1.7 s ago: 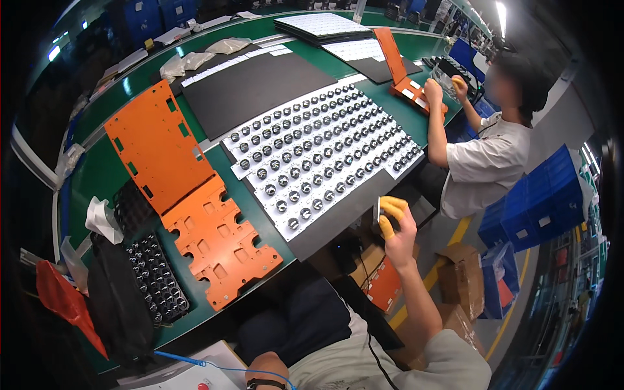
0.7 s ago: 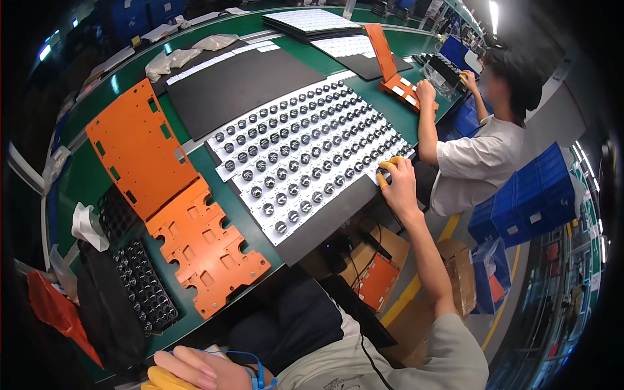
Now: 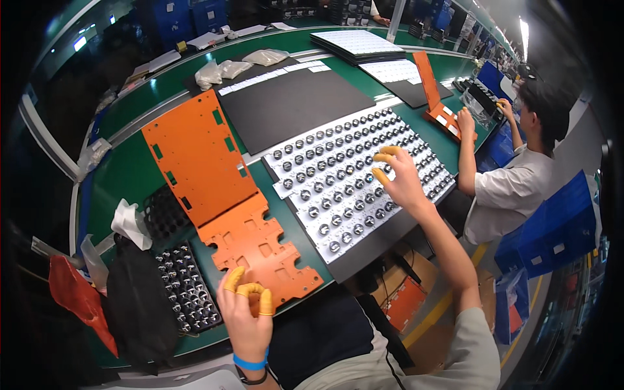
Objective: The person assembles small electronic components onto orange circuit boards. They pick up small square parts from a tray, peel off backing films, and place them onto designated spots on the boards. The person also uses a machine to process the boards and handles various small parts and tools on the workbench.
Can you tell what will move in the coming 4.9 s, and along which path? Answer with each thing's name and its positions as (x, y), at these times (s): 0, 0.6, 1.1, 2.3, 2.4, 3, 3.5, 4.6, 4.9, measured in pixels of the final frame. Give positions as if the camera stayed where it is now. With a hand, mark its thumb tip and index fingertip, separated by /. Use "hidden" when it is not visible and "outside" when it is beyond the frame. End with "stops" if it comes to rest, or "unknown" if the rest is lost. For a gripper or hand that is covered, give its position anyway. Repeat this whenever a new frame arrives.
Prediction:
bunch of small white square boards: (317, 66) (317, 66) (318, 68) (317, 88) (317, 90) (313, 87) (303, 92) (292, 124) (290, 125)
left hand: (268, 292)/(258, 290) (272, 289)/(232, 263) (272, 307)/(236, 286) (276, 313)/(240, 292) (276, 314)/(240, 293) (280, 303)/(239, 276) (277, 296)/(237, 270) (279, 291)/(244, 266) (279, 289)/(244, 264)
right hand: (376, 171)/(378, 161) (326, 90)/(332, 81) (299, 72)/(313, 63) (309, 67)/(318, 63) (310, 69)/(319, 65) (309, 93)/(318, 83) (285, 97)/(301, 84) (292, 137)/(292, 118) (289, 133)/(294, 116)

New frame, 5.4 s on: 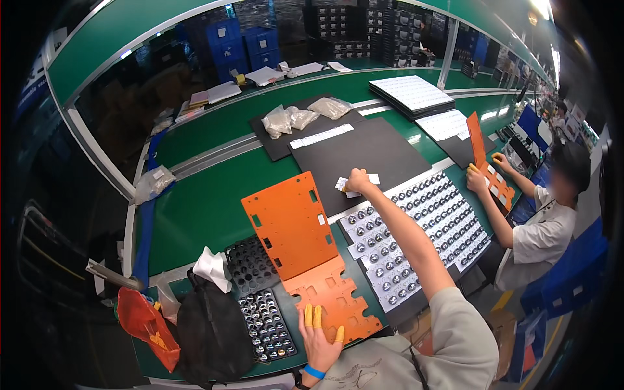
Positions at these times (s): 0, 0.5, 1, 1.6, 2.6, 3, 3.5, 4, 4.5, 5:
bunch of small white square boards: (349, 185) (349, 179) (334, 311) (332, 304) (332, 308) (332, 308) (332, 307) (332, 307) (336, 305) (329, 317)
right hand: (344, 187)/(352, 176) (345, 184)/(354, 174) (341, 312)/(329, 298) (364, 189)/(371, 181) (371, 178)/(369, 174) (363, 181)/(364, 175) (363, 182)/(364, 169) (367, 183)/(372, 171) (348, 205)/(351, 199) (339, 323)/(324, 307)

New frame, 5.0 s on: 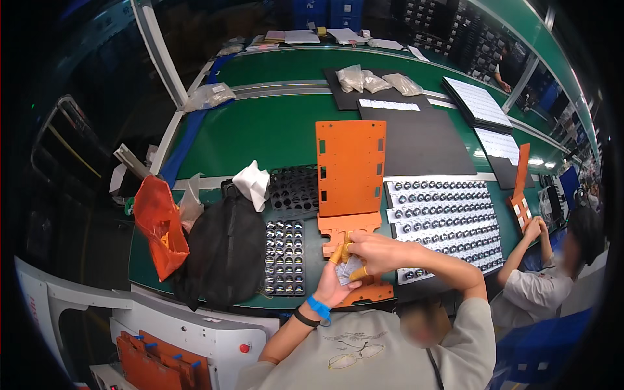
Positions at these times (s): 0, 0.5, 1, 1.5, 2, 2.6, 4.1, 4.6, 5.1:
bunch of small white square boards: (348, 270) (319, 285) (312, 307) (305, 324) (307, 330) (315, 335) (322, 295) (317, 285) (321, 280)
single small square board: hidden hidden hidden hidden (317, 330) (327, 333) (342, 304) (358, 265) (372, 225)
small round black knob: hidden hidden (284, 241) (307, 287) (323, 328) (331, 328) (349, 298) hidden hidden
left hand: (338, 248)/(355, 248) (307, 282)/(325, 272) (306, 301)/(319, 291) (287, 319)/(311, 314) (311, 334)/(316, 312) (341, 340)/(329, 318) (332, 290)/(336, 285) (319, 277)/(328, 265) (323, 272)/(334, 269)
right hand: (358, 279)/(349, 258) (294, 250)/(298, 242) (284, 248)/(292, 241) (299, 298)/(303, 286) (327, 334)/(322, 320) (336, 334)/(336, 320) (347, 303)/(352, 295) (368, 263)/(371, 260) (375, 223)/(381, 230)

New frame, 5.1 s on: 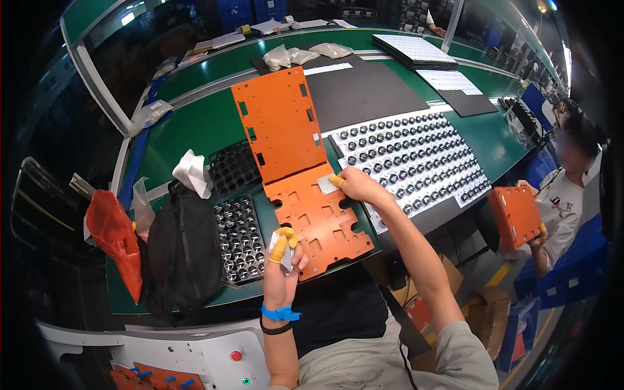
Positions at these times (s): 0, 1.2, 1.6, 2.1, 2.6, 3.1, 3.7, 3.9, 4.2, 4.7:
bunch of small white square boards: (283, 252) (304, 233) (310, 231) (313, 245) stops
orange hinged fixture: (516, 215) (516, 215) (497, 264) (448, 291) (234, 379) hidden hidden hidden hidden hidden
left hand: (279, 239)/(291, 233) (325, 236)/(309, 216) (329, 232)/(308, 210) (389, 330)/(355, 260) outside unknown
right hand: (331, 180)/(341, 186) (499, 282)/(492, 279) (483, 273)/(482, 267) (465, 284)/(462, 261) (292, 327)/(263, 338) outside unknown

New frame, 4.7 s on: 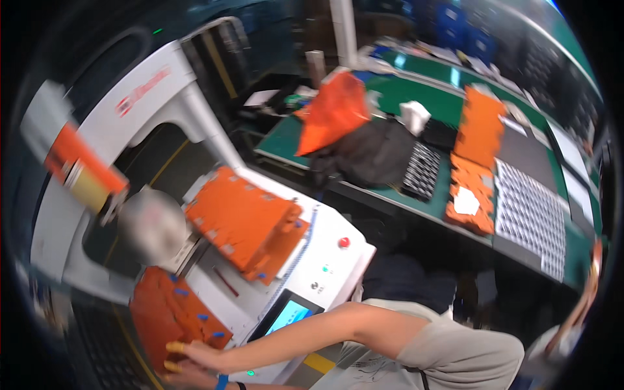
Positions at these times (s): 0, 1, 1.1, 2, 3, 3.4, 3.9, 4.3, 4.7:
orange hinged fixture: (239, 218) (239, 218) (239, 218) (241, 221) (307, 234) (487, 282) (467, 369) (449, 369) (436, 366)
left hand: (167, 345)/(148, 355) (179, 367)/(174, 379) (222, 372)/(211, 384) (264, 369)/(250, 376) (295, 314)/(276, 274) (443, 294)/(455, 270) (433, 328)/(439, 319) (424, 300)/(425, 304) (419, 297)/(419, 303)
right hand: (171, 347)/(174, 358) (279, 337)/(265, 347) (296, 329)/(282, 341) (253, 242)/(234, 227) (367, 302)/(361, 242) (480, 319)/(491, 299) (459, 377)/(463, 381) (448, 375)/(449, 377) (430, 371)/(430, 371)

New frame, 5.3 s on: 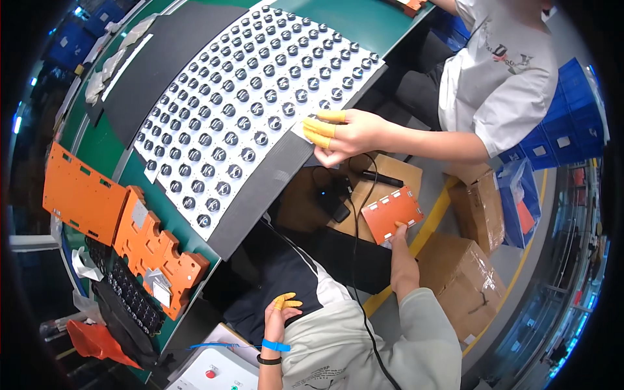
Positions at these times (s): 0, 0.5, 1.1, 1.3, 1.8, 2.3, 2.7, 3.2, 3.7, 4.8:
bunch of small white square boards: (158, 286) (158, 286) (158, 286) (159, 272) (169, 265) (162, 249) (161, 263) (161, 282) (161, 301) (164, 307)
orange hinged fixture: (392, 214) (386, 213) (342, 264) stops
small round black knob: hidden hidden hidden hidden hidden hidden (127, 291) (132, 339) (139, 302) (134, 290)
left hand: (278, 298)/(291, 295) (281, 296)/(293, 292) (194, 303)/(154, 295) (203, 273)/(156, 257) (199, 275)/(175, 257) (190, 257)/(179, 252) (187, 261)/(174, 254) (147, 282)/(136, 271) (137, 298)/(132, 284) (136, 301)/(144, 287)
right hand: (391, 221)/(394, 217) (386, 226)/(389, 227) (298, 254)/(298, 234) (244, 295)/(232, 289) (180, 322)/(168, 326) (129, 288)/(128, 278) (126, 289)/(125, 278) (139, 343)/(129, 330) (149, 308)/(140, 293) (141, 297)/(137, 284)

